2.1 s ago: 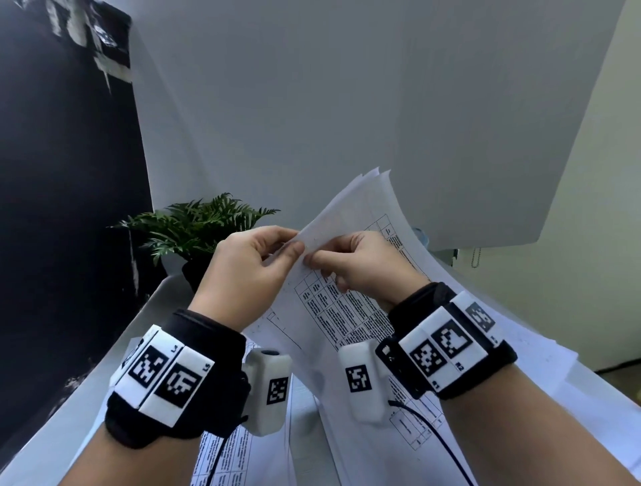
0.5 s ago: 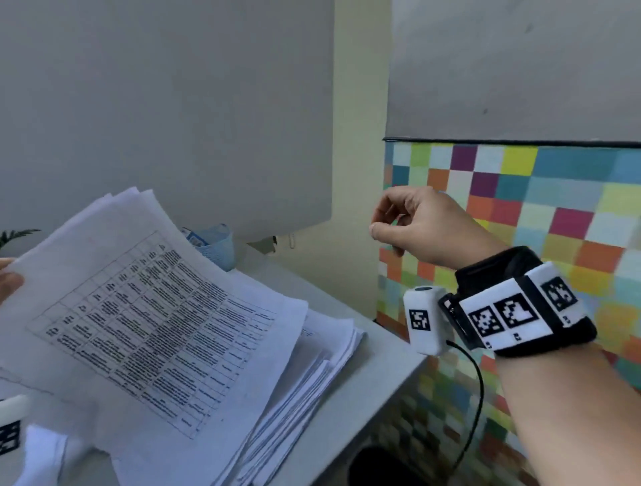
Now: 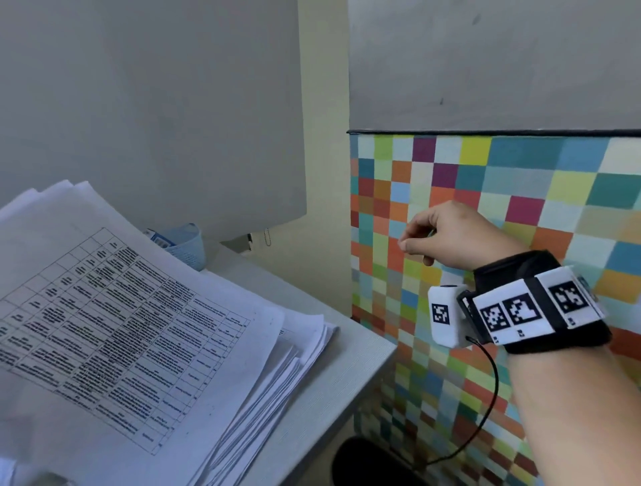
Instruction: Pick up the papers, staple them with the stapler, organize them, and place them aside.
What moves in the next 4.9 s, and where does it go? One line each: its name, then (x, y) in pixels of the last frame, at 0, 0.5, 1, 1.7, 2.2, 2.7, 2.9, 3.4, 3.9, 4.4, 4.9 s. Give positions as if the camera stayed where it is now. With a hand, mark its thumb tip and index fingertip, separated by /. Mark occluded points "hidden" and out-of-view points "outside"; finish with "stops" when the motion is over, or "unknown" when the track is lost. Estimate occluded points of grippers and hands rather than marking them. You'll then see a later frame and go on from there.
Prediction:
set of printed papers: hidden (121, 333) (80, 347) (21, 270) outside outside outside outside outside outside outside

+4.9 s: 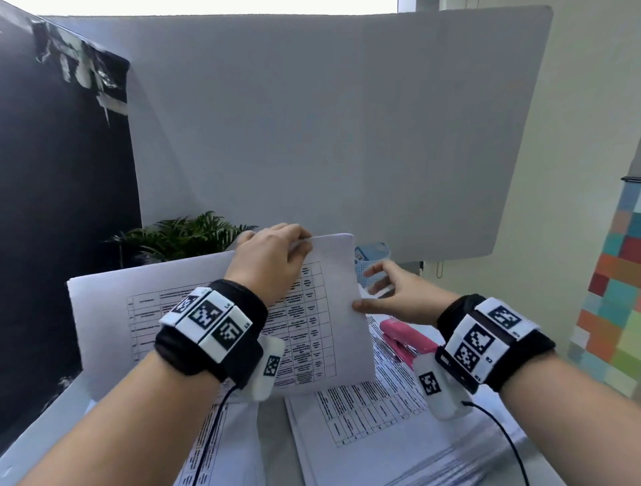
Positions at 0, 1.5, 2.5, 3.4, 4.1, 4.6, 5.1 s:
set of printed papers: (235, 321) (218, 338) (260, 204) (186, 415) (190, 407) (203, 360) (302, 388)
pink stapler: (408, 343) (367, 238) (397, 250) (410, 351) (393, 329) (298, 392) (394, 344)
left hand: (307, 236)/(309, 235) (314, 254)/(317, 251) (188, 169)/(174, 182) (199, 341)/(207, 320) (208, 312)/(207, 308) (217, 225)/(212, 219) (238, 282)/(241, 262)
right hand: (351, 302)/(362, 278) (371, 200)/(355, 220) (405, 205)/(380, 229) (373, 317)/(396, 345) (372, 288)/(381, 319) (269, 329)/(262, 368) (345, 276)/(352, 321)

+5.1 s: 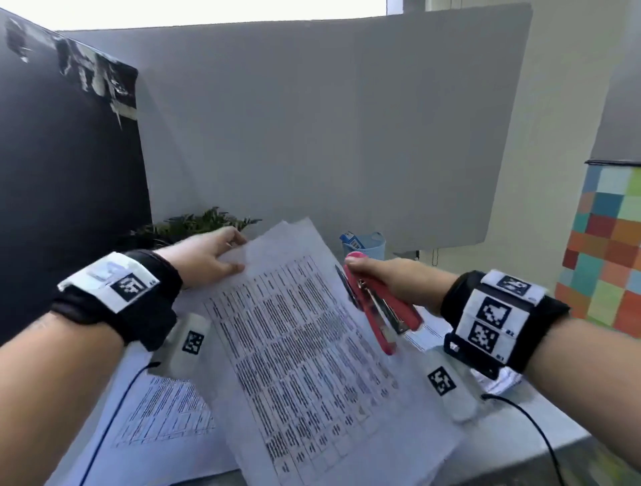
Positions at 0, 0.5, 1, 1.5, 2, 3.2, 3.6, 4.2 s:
set of printed papers: (306, 356) (339, 399) (344, 408) (339, 407) (340, 404) (337, 416) stops
pink stapler: (379, 303) (350, 341) (335, 343) (332, 340) (335, 336) (301, 361) (300, 357) (297, 350)
left hand: (246, 264)/(248, 247) (300, 345)/(304, 321) (293, 356)/(305, 338) (293, 357)/(305, 339) (293, 355)/(306, 339) (258, 367)/(272, 351) stops
right hand: (339, 253)/(348, 295) (319, 321)/(344, 318) (315, 325)/(325, 311) (319, 331)/(322, 316) (312, 326)/(331, 316) (285, 350)/(285, 341) unknown

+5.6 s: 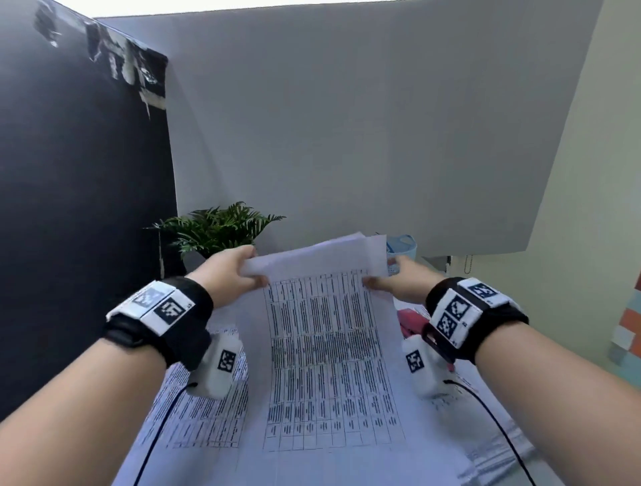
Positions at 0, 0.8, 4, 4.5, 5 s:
set of printed papers: (325, 356) (308, 310) hidden (336, 333) (338, 318)
left hand: (271, 278)/(259, 272) (279, 243)/(282, 246) unknown
right hand: (365, 277)/(383, 262) (303, 251)/(307, 255) unknown

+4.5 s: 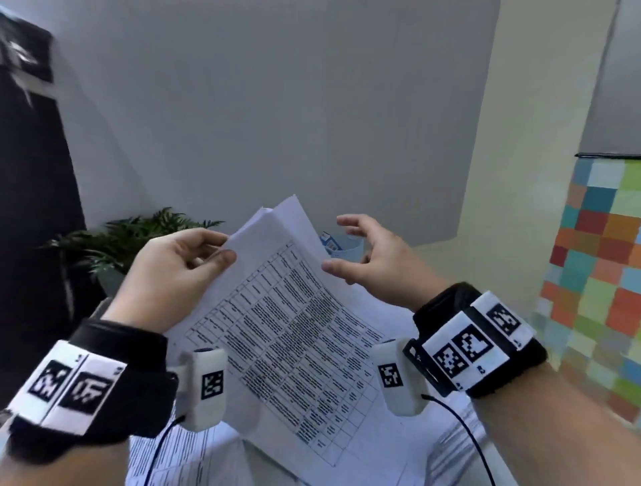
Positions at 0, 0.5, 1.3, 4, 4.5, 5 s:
set of printed papers: (290, 346) (291, 328) (285, 321) (302, 321) (254, 272) (229, 228)
left hand: (240, 254)/(241, 252) (222, 262)/(226, 267) (242, 253)/(252, 258) (224, 244)/(226, 239) (150, 214)/(99, 165) (183, 211)/(146, 190)
right hand: (320, 261)/(333, 219) (303, 225)/(326, 206) (245, 274)/(248, 277) (366, 259)/(371, 226) (305, 220)/(306, 215) (272, 190)/(296, 183)

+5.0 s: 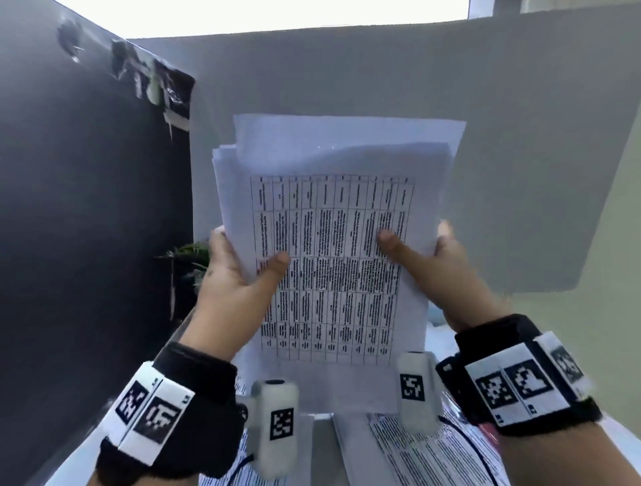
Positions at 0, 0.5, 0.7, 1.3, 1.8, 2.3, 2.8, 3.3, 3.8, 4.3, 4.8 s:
set of printed papers: (330, 266) (332, 266) (332, 263) (317, 273) (372, 292) (344, 338) (338, 339) (353, 350) (342, 356) (344, 362) (342, 373)
pink stapler: (486, 433) (486, 433) (486, 433) (486, 433) (486, 433) (486, 433) (486, 433) (486, 433) (505, 423) (535, 285) (523, 303)
left hand: (292, 246)/(259, 221) (260, 243)/(265, 225) (273, 242)/(261, 226) (264, 240)/(264, 241) (259, 272)/(205, 232) (240, 313)/(223, 305) (295, 268)/(265, 219) (388, 262)/(384, 266) (372, 280)/(368, 284) (381, 289)/(376, 292) (390, 295)/(385, 300)
right hand: (382, 232)/(400, 220) (399, 247)/(396, 217) (392, 232)/(395, 220) (427, 221)/(514, 141) (482, 258)/(476, 247) (439, 305)/(446, 299) (435, 303)/(429, 294) (436, 369)/(433, 326) (459, 401)/(474, 389) (475, 246)/(472, 249) (457, 236)/(443, 251)

